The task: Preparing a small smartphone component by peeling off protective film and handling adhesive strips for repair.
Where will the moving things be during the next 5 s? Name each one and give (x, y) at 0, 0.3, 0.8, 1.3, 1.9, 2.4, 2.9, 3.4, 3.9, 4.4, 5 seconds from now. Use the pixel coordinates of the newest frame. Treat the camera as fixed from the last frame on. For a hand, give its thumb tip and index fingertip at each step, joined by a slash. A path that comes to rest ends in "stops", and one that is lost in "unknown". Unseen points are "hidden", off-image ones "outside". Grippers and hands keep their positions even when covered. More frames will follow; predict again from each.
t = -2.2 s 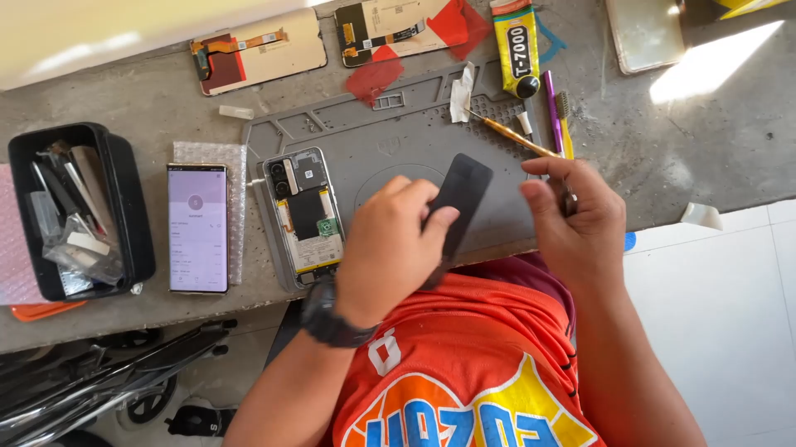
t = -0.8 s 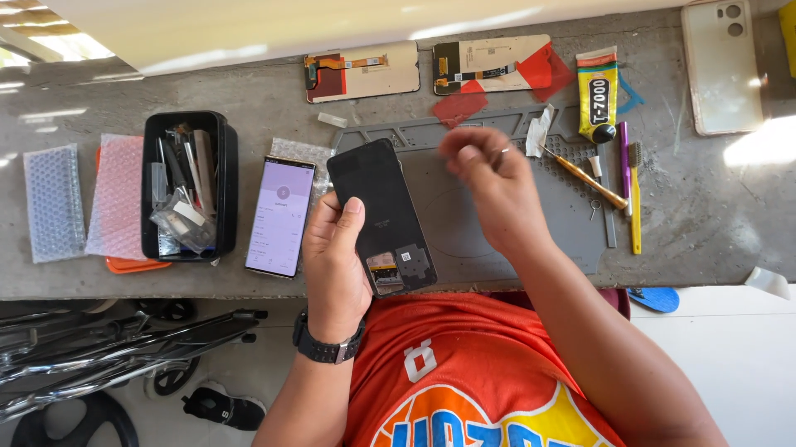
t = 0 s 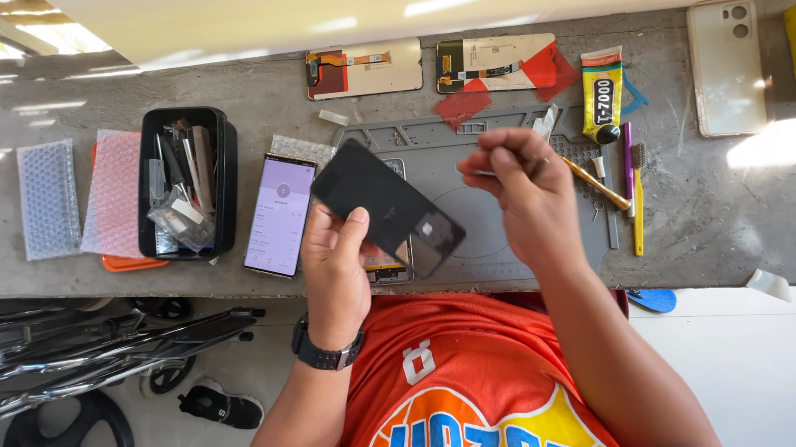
black phone back cover: (388, 207) (413, 198) (470, 235) (489, 219) (490, 229) (446, 228) (471, 199) (487, 196) (513, 221) (494, 215) (475, 185)
metal tweezers: (510, 173) (543, 215) (549, 193) (580, 181) (576, 183) (544, 232) (551, 247) (544, 250) (550, 240) (539, 234) (547, 214)
left hand: (359, 209)/(357, 205) (402, 218)/(396, 206) (452, 287)/(456, 294) (469, 308)/(469, 308) (465, 283)/(465, 271) (404, 221)/(390, 197) (470, 199)/(396, 141) (461, 203)/(458, 178) (486, 208)/(486, 198) (426, 178)/(443, 210) (485, 218)/(486, 180)
right hand: (497, 153)/(484, 140) (519, 210)/(508, 179) (519, 199)/(515, 180) (553, 176)/(550, 166) (549, 184)/(544, 171) (518, 245)/(516, 233) (528, 256)/(520, 258) (523, 263)/(515, 266) (526, 248)/(527, 250) (516, 245)/(515, 247) (513, 218)/(529, 175)

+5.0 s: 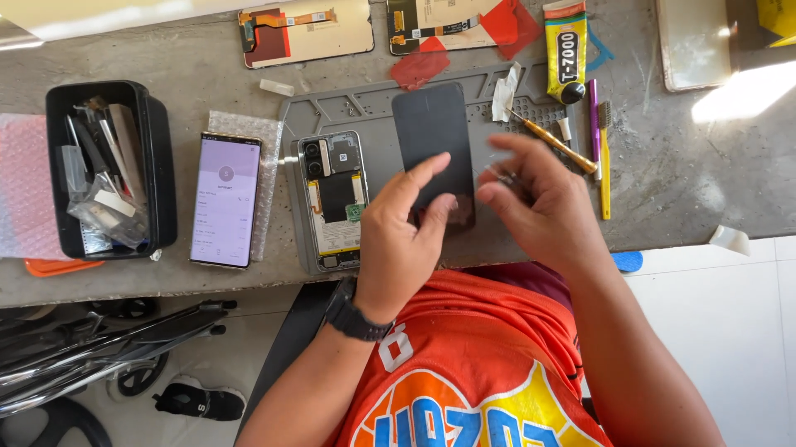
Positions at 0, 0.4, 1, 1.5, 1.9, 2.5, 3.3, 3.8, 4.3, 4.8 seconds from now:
black phone back cover: (434, 156) (436, 148) (442, 170) (440, 174) stops
metal tweezers: (512, 184) (505, 210) (498, 197) (488, 189) stops
left hand: (447, 191)/(446, 150) (445, 186)/(445, 145) (447, 211)/(455, 178) stops
right hand: (478, 190)/(492, 143) (514, 214)/(493, 198) (509, 196)/(495, 201) (502, 191)/(478, 188) (504, 194)/(477, 193) (504, 192)/(478, 195) (504, 193)/(478, 196) stops

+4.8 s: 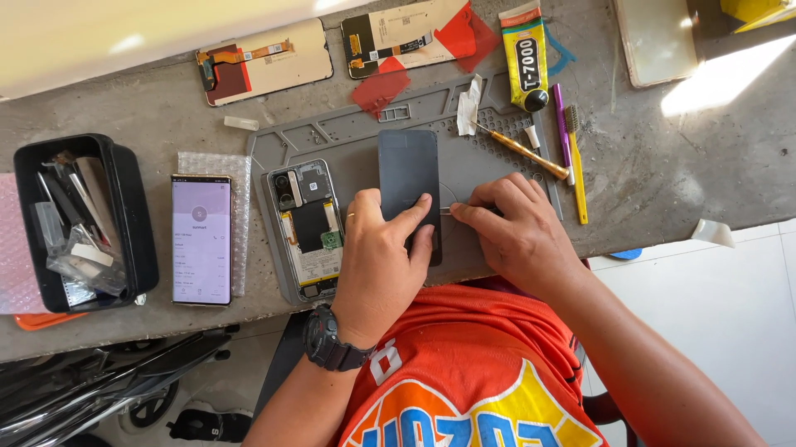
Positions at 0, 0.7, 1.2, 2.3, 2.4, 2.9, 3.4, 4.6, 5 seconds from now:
black phone back cover: (409, 195) (410, 194) (411, 194) (410, 194) (411, 195) (404, 189) (415, 205) (419, 161) (405, 155)
metal tweezers: (460, 210) (460, 214) (461, 213) (456, 210) (456, 211) (469, 213) (463, 229) (469, 216) (459, 212)
left hand: (423, 225)/(425, 196) (423, 223)/(425, 194) (424, 224)/(426, 195) (424, 225)/(427, 196) (423, 225)/(427, 196) (450, 226)/(438, 198) (396, 155)/(386, 196) (438, 191)/(392, 143) (421, 185)/(431, 166)
right hand: (480, 211)/(452, 212) (480, 212)/(454, 218) (476, 212)/(453, 214) (467, 206)/(459, 208) (470, 206)/(460, 207) (481, 212)/(473, 209) (482, 225)/(466, 230) (489, 219)/(466, 214) (479, 213)/(456, 212)

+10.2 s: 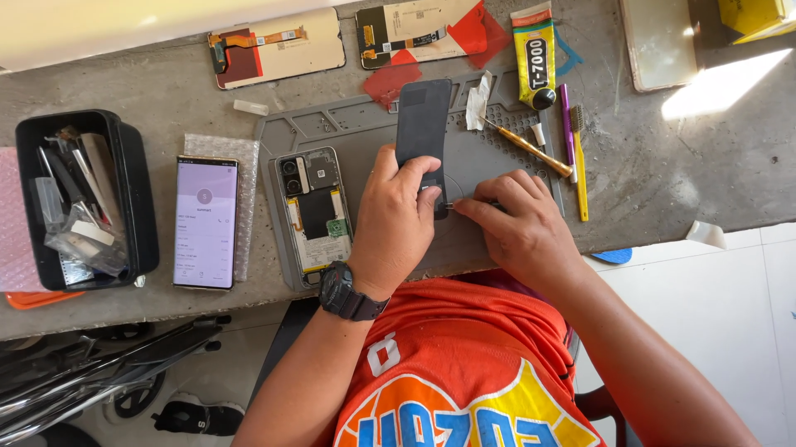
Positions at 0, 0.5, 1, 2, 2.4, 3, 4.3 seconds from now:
black phone back cover: (422, 147) (422, 147) (422, 146) (428, 189) stops
metal tweezers: (460, 206) (459, 205) (460, 210) (464, 201) (464, 165) (482, 152) (513, 177)
left hand: (433, 188)/(435, 163) (433, 188)/(435, 163) (433, 188)/(435, 163) (444, 195)/(439, 219) (356, 111)/(362, 112) (427, 126)/(419, 145) (458, 202)/(461, 186)
right hand: (482, 204)/(460, 207) (477, 205)/(459, 204) (472, 202)/(465, 204) (475, 193)/(465, 194) (466, 161)/(461, 156) (472, 136)/(464, 132) (545, 101)/(541, 83)

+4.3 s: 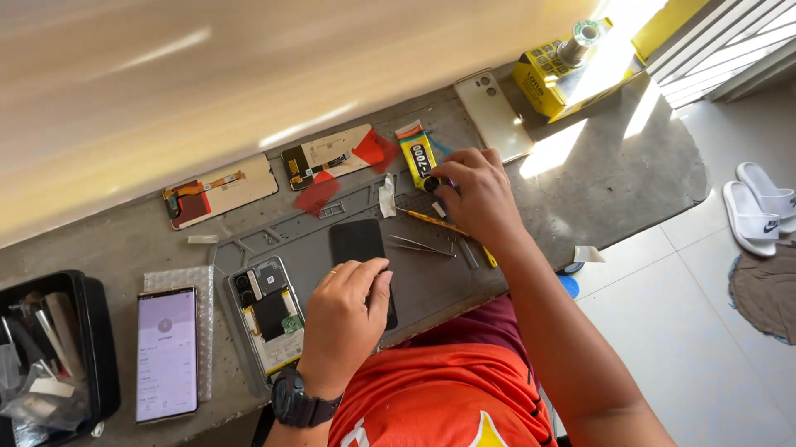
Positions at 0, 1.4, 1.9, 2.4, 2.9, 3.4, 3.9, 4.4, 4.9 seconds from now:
metal tweezers: (423, 247) (439, 295) (411, 313) (416, 316) (418, 318) (417, 325) (414, 334) (423, 328) (466, 308)
yellow T-7000 glue tube: (419, 156) (374, 370) (368, 377) (374, 374) (377, 378) (373, 384) (381, 390) (388, 386) (377, 374)
left hand: (386, 276)/(386, 263) (384, 386)/(392, 357) (371, 388)/(375, 361) (374, 380)/(383, 355) (374, 385)/(387, 362) (369, 390)/(386, 366) (358, 405)/(389, 372) (387, 393)/(407, 385) (377, 384)/(394, 367)
right hand: (439, 187)/(432, 176) (447, 303)/(419, 285) (403, 331)/(391, 327) (405, 333)/(396, 332) (407, 341)/(400, 338) (405, 351)/(397, 346) (401, 360)/(403, 369) (415, 350)/(409, 358) (448, 333)/(440, 329)

